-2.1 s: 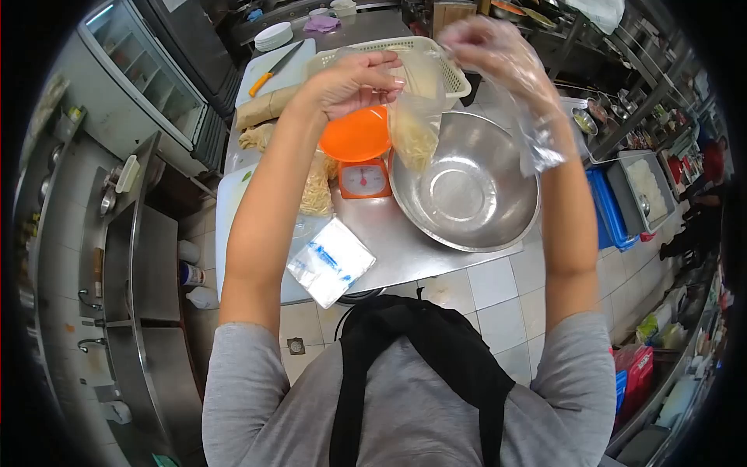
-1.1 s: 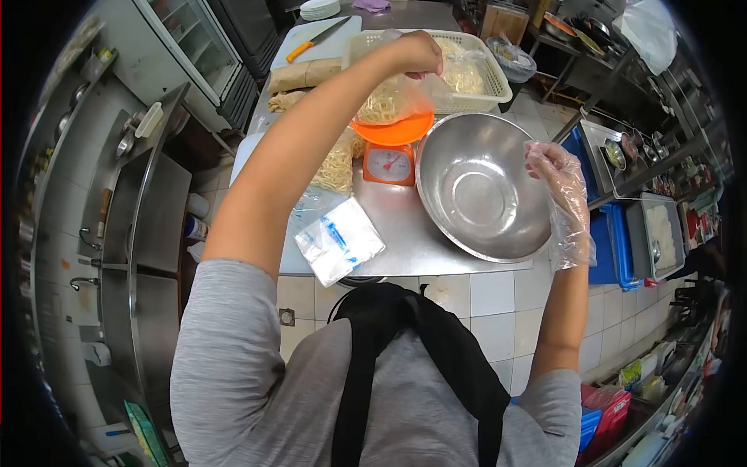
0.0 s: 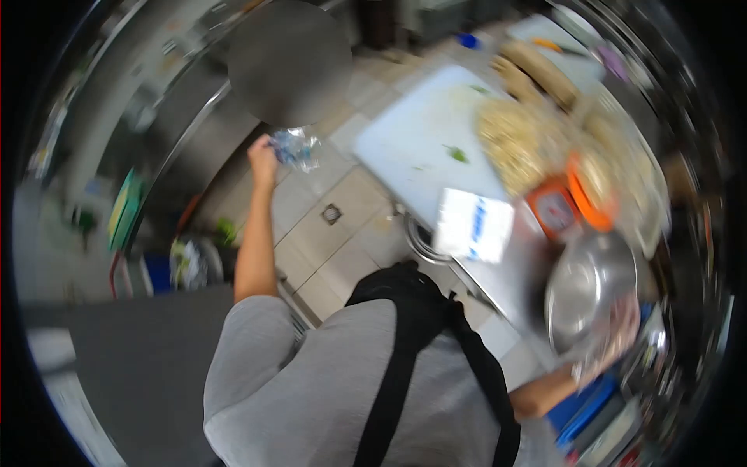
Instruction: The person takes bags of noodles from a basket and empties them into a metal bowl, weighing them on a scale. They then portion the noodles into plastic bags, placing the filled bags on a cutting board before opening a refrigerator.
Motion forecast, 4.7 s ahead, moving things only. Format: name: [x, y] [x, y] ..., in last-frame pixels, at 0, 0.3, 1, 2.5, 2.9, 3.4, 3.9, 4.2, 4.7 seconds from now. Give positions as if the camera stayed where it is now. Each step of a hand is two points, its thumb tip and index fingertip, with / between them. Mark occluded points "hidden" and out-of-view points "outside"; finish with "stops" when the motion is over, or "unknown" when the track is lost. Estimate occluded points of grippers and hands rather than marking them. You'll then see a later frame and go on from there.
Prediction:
clear plastic wrapper with blue print: [295, 148] [253, 263] [241, 158] [442, 143] stops
large clear bag of noodle packs: [607, 131] [607, 131] [607, 131] [607, 131] [616, 155] [599, 153] [595, 146] [597, 154] [603, 154]
left hand: [270, 145]/[279, 143] [250, 276]/[250, 275] [229, 182]/[241, 149] [589, 158]/[602, 144] [626, 157]/[651, 158] [629, 156]/[629, 152] [636, 148]/[641, 139] [637, 152]/[644, 155] [629, 143]/[625, 137]
right hand: [630, 307]/[633, 295] [636, 270]/[639, 259] [603, 285]/[605, 276] [570, 418]/[570, 414] [576, 418]/[573, 414] [650, 219]/[659, 214] [631, 148]/[630, 152] [630, 150]/[631, 154] [638, 170]/[639, 170]

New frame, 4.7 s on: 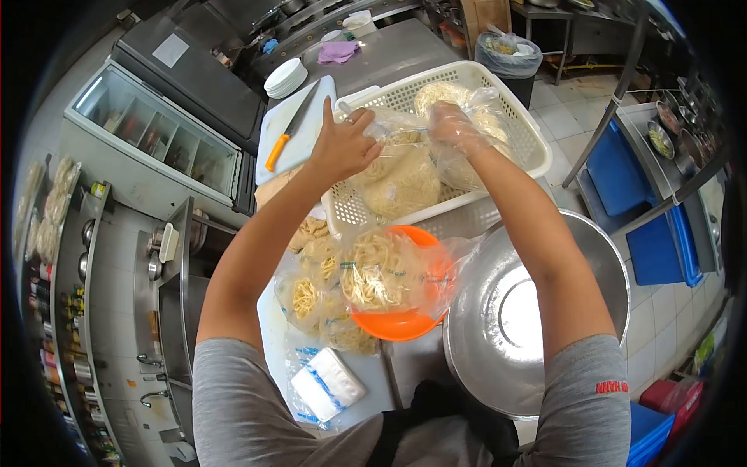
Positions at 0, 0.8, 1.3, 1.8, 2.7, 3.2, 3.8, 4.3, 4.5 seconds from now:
large clear bag of noodle packs: [397, 170] [387, 163] [386, 163] [399, 172] [380, 151] stops
bundle of yellow noodles: hidden [395, 137] [392, 139] [408, 134] [590, 113] outside outside outside outside
clear plastic noodle wrapper: hidden [395, 137] [392, 139] [408, 134] [582, 105] outside outside stops
left hand: [377, 149]/[369, 150] [367, 162]/[363, 160] [364, 124]/[382, 101] [398, 142]/[392, 126] [558, 58]/[537, 40] unknown
right hand: [431, 125]/[434, 122] [407, 194]/[400, 183] [404, 191]/[404, 191] [423, 135]/[425, 134] [601, 116]/[551, 80] outside/[636, 459] unknown

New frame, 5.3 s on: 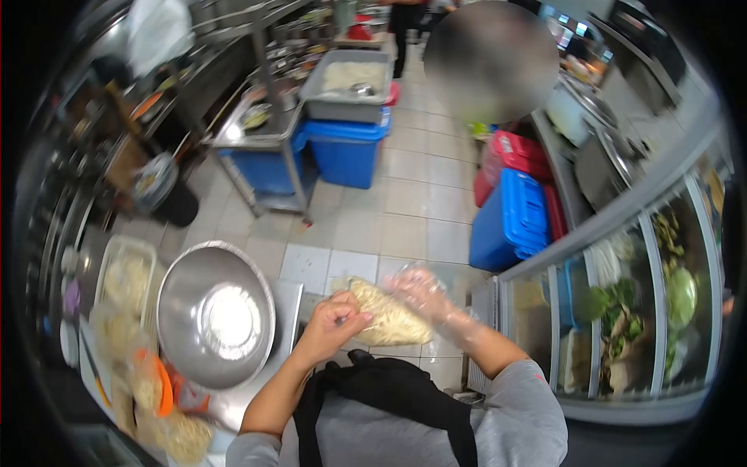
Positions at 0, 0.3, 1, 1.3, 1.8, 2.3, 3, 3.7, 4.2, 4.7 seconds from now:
bundle of yellow noodles: [386, 318] [364, 315] [216, 327] [183, 333] [188, 321] [221, 309] [229, 307] stops
clear plastic noodle wrapper: [381, 314] [339, 326] [204, 334] [174, 343] [187, 328] [222, 294] [200, 436] outside outside outside
left hand: [369, 320]/[354, 327] [337, 320]/[323, 323] [162, 345]/[182, 373] [119, 337]/[131, 344] [209, 331]/[203, 324] [230, 415]/[219, 404] outside outside outside outside
right hand: [384, 291]/[384, 291] [329, 281]/[351, 279] [197, 277]/[192, 286] [202, 319]/[189, 332] [204, 330]/[202, 311] [218, 275]/[219, 271] outside outside outside [318, 416]/[311, 411]

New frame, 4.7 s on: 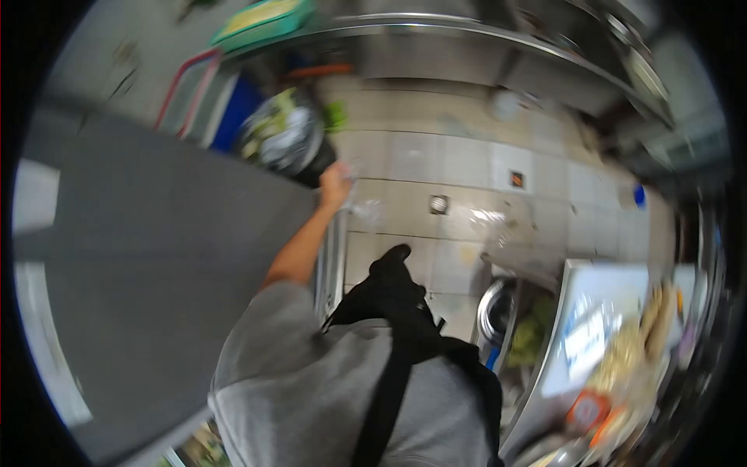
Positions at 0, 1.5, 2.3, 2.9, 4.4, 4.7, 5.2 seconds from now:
bundle of yellow noodles: [533, 465] [533, 465] [533, 465] [543, 457] [552, 459] [553, 452] outside
clear plastic noodle wrapper: [360, 204] [287, 106] hidden hidden hidden hidden hidden
left hand: [344, 177]/[342, 169] [357, 93]/[352, 84] outside [567, 310]/[563, 296] [583, 400]/[595, 384] [591, 397]/[598, 379] [593, 389]/[599, 372]
right hand: [490, 384]/[495, 380] [471, 349]/[467, 352] outside [540, 456]/[544, 466] [544, 453]/[551, 455] [559, 448]/[566, 449] outside

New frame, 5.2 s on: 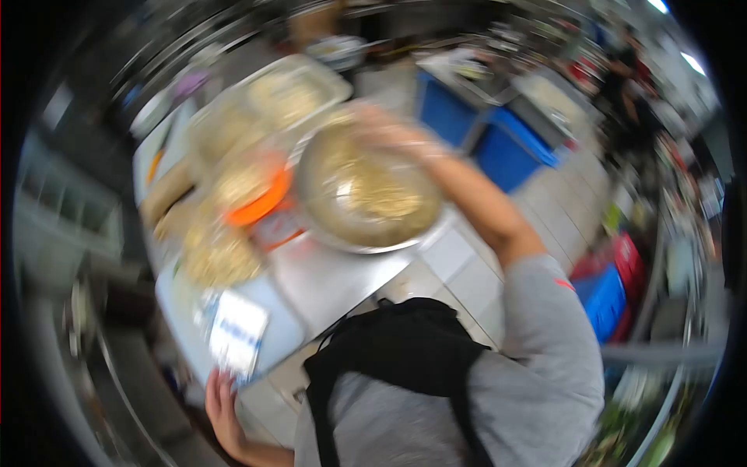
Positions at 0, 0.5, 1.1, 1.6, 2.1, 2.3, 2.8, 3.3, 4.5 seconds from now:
bundle of yellow noodles: [376, 184] [324, 222] [341, 213] [345, 217] [366, 212] [369, 223] [372, 219] [371, 238] [454, 229]
left hand: [224, 384]/[216, 370] [206, 365]/[195, 356] [223, 342]/[211, 324] [239, 335]/[225, 314] [259, 327]/[244, 302] [272, 324]/[257, 298] [275, 329]/[262, 303] [274, 320]/[262, 292] [246, 150]/[245, 153]
right hand: [355, 142]/[346, 122] [361, 182]/[346, 158] [382, 184]/[359, 168] [380, 156]/[371, 135] [385, 203]/[374, 176] [388, 153]/[382, 132] [382, 172]/[368, 141] [389, 95]/[386, 90] [385, 128]/[377, 109]

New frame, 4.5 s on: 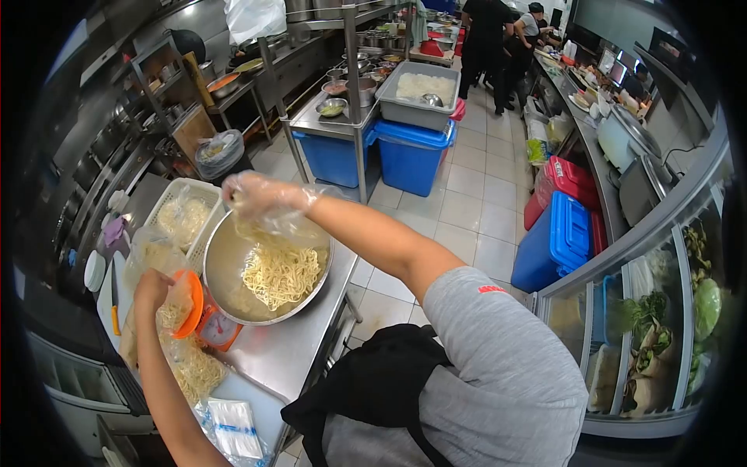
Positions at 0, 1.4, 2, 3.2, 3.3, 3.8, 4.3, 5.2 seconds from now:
small clear portion bag of noodles: [173, 306] [193, 305] [200, 295] [206, 297] [204, 293] [196, 266] [191, 269] [196, 264]
bundle of yellow noodles: [280, 270] [228, 285] [273, 273] [273, 266] [262, 271] [225, 285] [219, 281] [270, 265]
left hand: [163, 277]/[165, 279] [160, 301]/[158, 274] [175, 299]/[164, 263] [177, 302]/[164, 266] [176, 298]/[163, 263] [166, 267]/[154, 237] [161, 263]/[151, 237] [167, 265]/[155, 237]
right hand: [237, 213]/[227, 201] [144, 127]/[138, 120] [271, 254]/[266, 251] [261, 232]/[260, 231] [234, 198]/[232, 199] [125, 87]/[122, 80] [132, 93]/[126, 83] [251, 224]/[250, 211]

